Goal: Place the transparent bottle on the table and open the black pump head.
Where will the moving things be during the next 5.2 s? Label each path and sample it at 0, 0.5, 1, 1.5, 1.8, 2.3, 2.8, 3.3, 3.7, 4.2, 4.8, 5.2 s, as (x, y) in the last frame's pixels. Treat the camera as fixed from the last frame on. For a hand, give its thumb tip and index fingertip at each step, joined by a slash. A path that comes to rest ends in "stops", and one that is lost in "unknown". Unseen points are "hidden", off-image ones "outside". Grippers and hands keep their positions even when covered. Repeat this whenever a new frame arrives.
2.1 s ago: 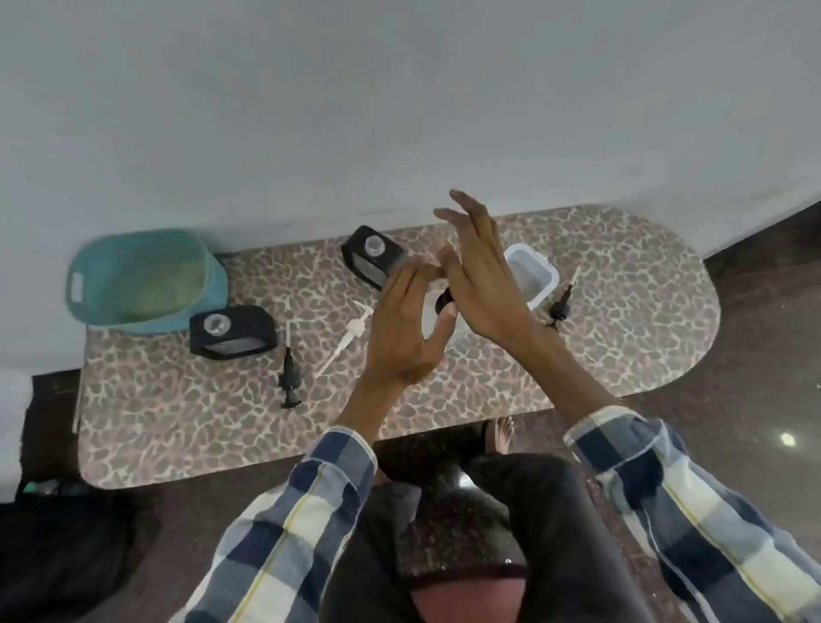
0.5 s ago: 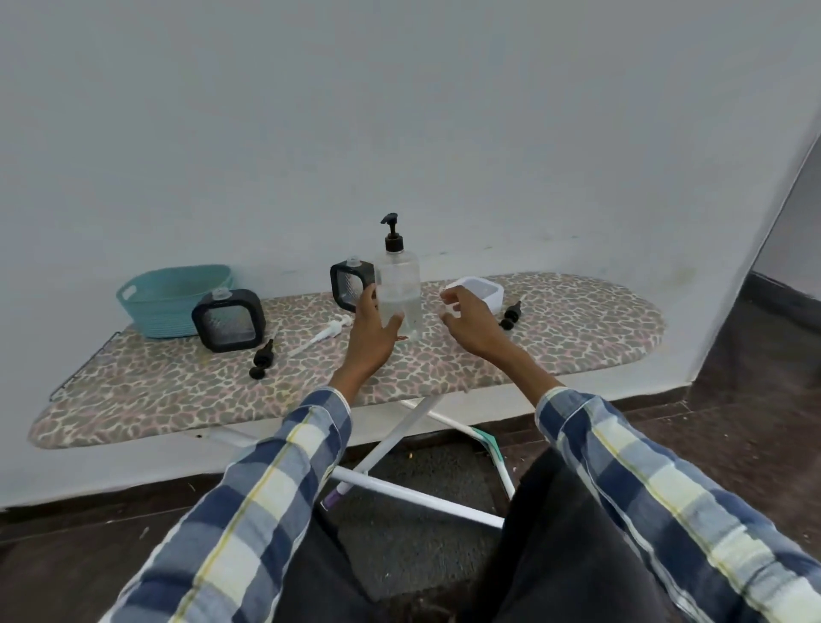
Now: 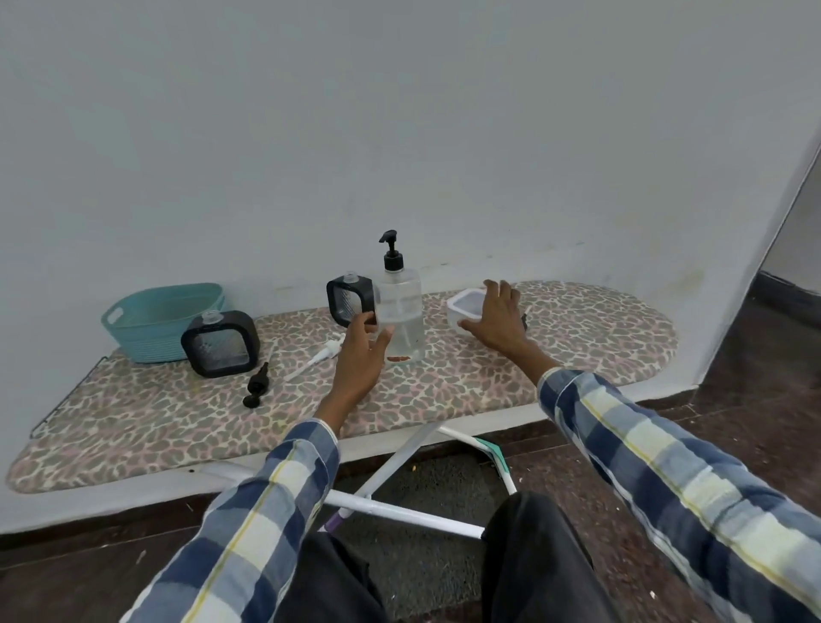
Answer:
transparent plastic bottle: (400, 315) (400, 315) (400, 315) (400, 315) (400, 315) (412, 314) (419, 313) (416, 312) (422, 318) (418, 322) stops
black pump head: (393, 254) (393, 254) (393, 254) (393, 254) (393, 254) (409, 255) (417, 254) (401, 257) (418, 260) (409, 256) stops
white square container: (471, 308) (465, 307) (453, 333) (379, 351) (343, 347) (352, 347) (345, 347) stops
left hand: (388, 325)/(376, 314) (382, 324)/(381, 330) (379, 324)/(380, 354) (378, 361)/(367, 348) (341, 358)/(326, 343) (360, 355)/(329, 340) (411, 258)/(411, 249) (420, 269)/(398, 259) (440, 272)/(422, 277) (438, 289)/(423, 274) (433, 288)/(418, 272) (436, 291)/(419, 268)
right hand: (461, 325)/(489, 288) (456, 331)/(486, 285) (452, 368)/(468, 314) (377, 388)/(399, 331) (396, 336)/(432, 309) (398, 337)/(428, 319) (401, 336)/(433, 317) (396, 341)/(429, 316) (432, 319)/(432, 316) (396, 267)/(418, 256) stops

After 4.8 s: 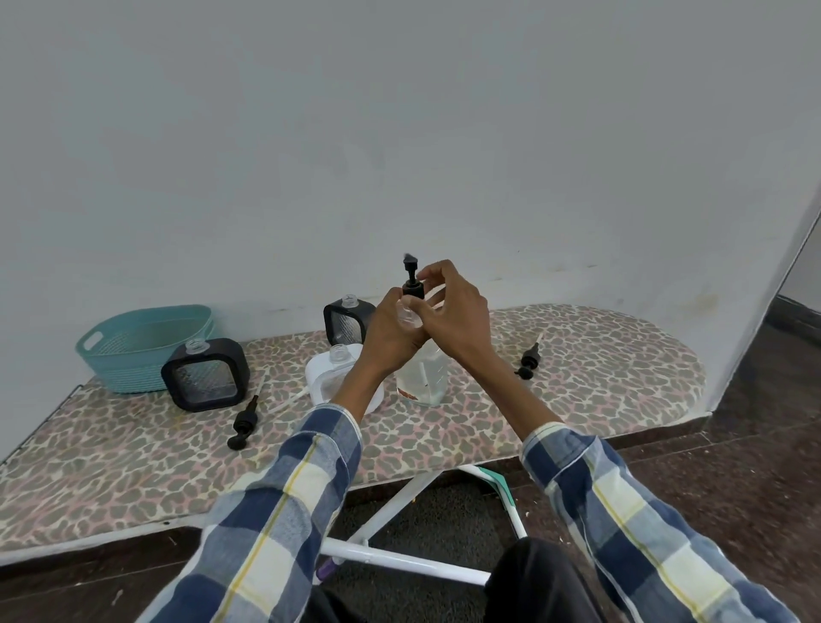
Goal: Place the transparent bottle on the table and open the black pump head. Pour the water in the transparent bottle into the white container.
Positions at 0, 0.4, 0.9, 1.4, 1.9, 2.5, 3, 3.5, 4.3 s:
black pump head: (413, 283) (412, 285) (410, 285) (404, 249) (444, 233) (460, 224) (573, 173) (520, 318) (490, 377)
right hand: (406, 300)/(421, 279) (400, 301)/(418, 281) (401, 306)/(415, 284) (409, 269)/(402, 244) (441, 253)/(444, 231) (461, 238)/(464, 216) (569, 190)/(579, 174) (512, 330)/(521, 309) (410, 366)/(438, 332)

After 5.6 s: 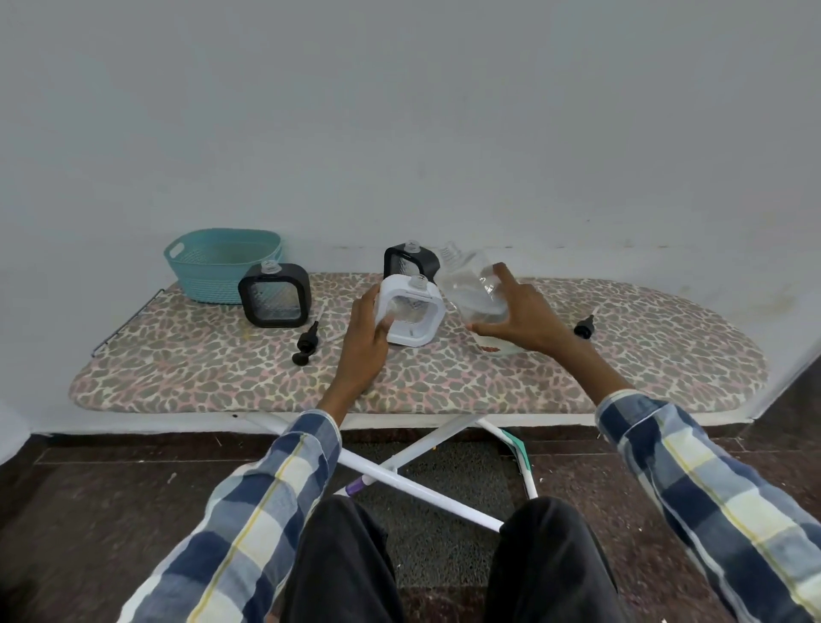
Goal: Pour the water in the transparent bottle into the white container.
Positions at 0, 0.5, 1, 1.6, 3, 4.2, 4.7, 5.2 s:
transparent plastic bottle: (480, 297) (486, 297) (486, 295) (485, 290) (491, 283) stops
right hand: (466, 328)/(484, 279) (492, 330)/(486, 280) (497, 325)/(486, 272) (501, 317)/(483, 266) (512, 305)/(483, 259) stops

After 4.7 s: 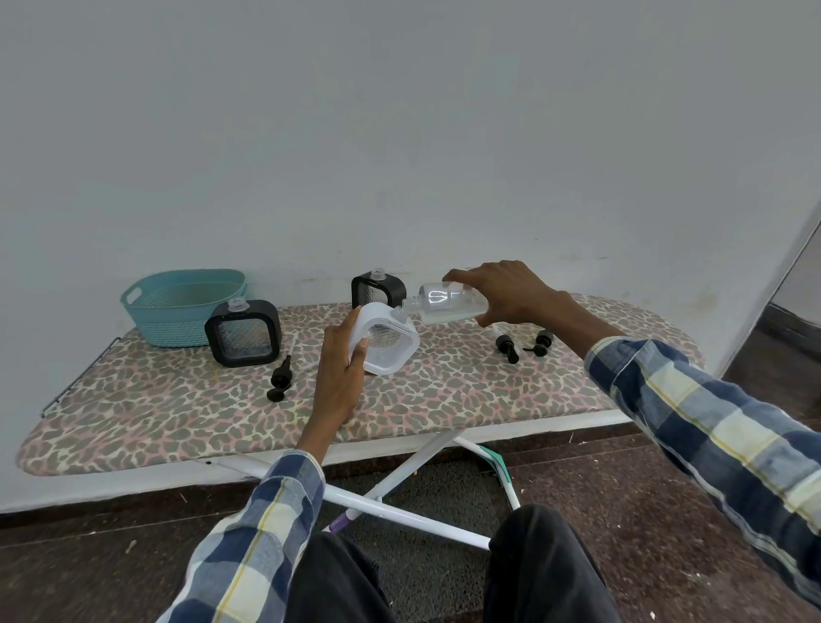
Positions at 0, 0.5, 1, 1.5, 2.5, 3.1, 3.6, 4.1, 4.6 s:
right hand: (477, 321)/(447, 278) (476, 321)/(445, 278) (477, 321)/(446, 278) (477, 320)/(446, 278) (479, 319)/(447, 278) (481, 316)/(447, 277) (479, 316)/(447, 275) (475, 322)/(447, 277) (446, 331)/(464, 289)

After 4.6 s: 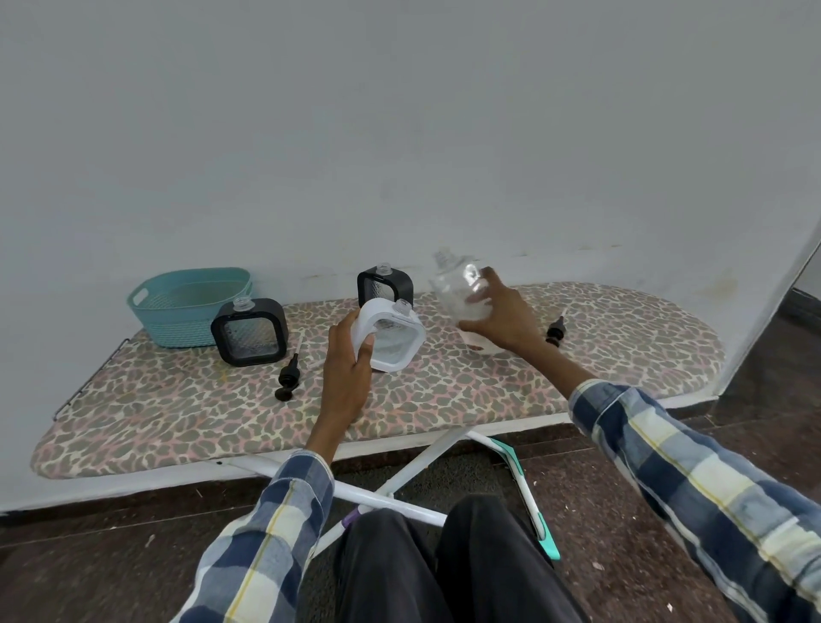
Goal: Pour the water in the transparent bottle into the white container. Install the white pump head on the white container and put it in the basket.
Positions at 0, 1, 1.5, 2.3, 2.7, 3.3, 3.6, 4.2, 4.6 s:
white square container: (389, 335) (397, 338) (403, 340) stops
white pump head: hidden hidden (359, 342) (343, 305) (322, 264) (393, 277) (398, 299) stops
left hand: (369, 336)/(356, 312) (374, 342)/(368, 322) (364, 360)/(366, 335) (352, 309)/(345, 308) (317, 259)/(319, 264) (403, 280)/(389, 271) (404, 299)/(395, 298) (411, 302)/(390, 296) (391, 312)/(390, 289)
right hand: (455, 326)/(472, 283) (419, 328)/(443, 309) (396, 352)/(425, 312) (397, 351)/(427, 318) (397, 350)/(426, 319) (397, 348)/(426, 316) (396, 348)/(422, 317) (400, 343)/(420, 311) (420, 315)/(425, 295)

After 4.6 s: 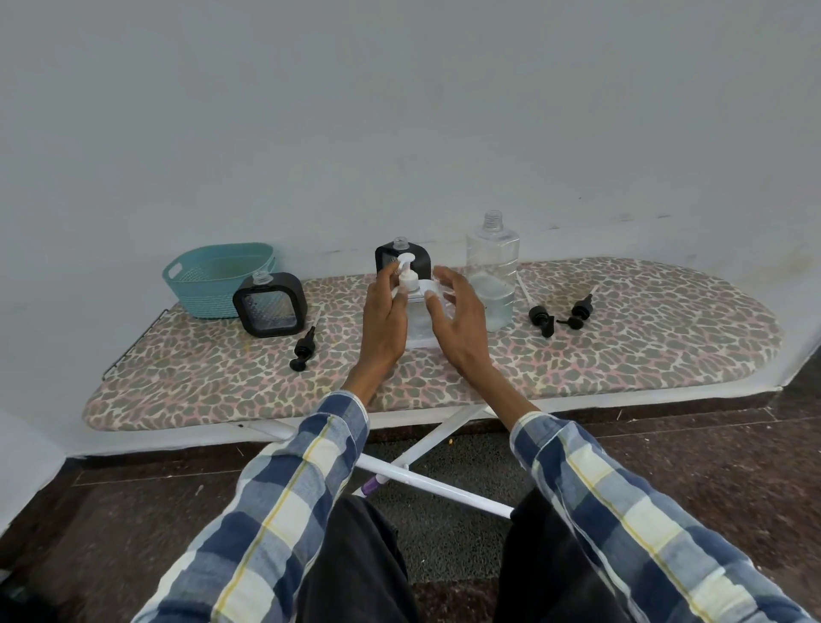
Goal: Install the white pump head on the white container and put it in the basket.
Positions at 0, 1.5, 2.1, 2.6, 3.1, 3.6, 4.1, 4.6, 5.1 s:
right hand: (429, 290)/(437, 270) (404, 285)/(414, 275) (398, 281)/(415, 279) (401, 284)/(413, 275) (400, 286)/(412, 280) (407, 284)/(411, 278) (403, 284)/(407, 277) (421, 262)/(414, 284) (415, 264)/(412, 292)

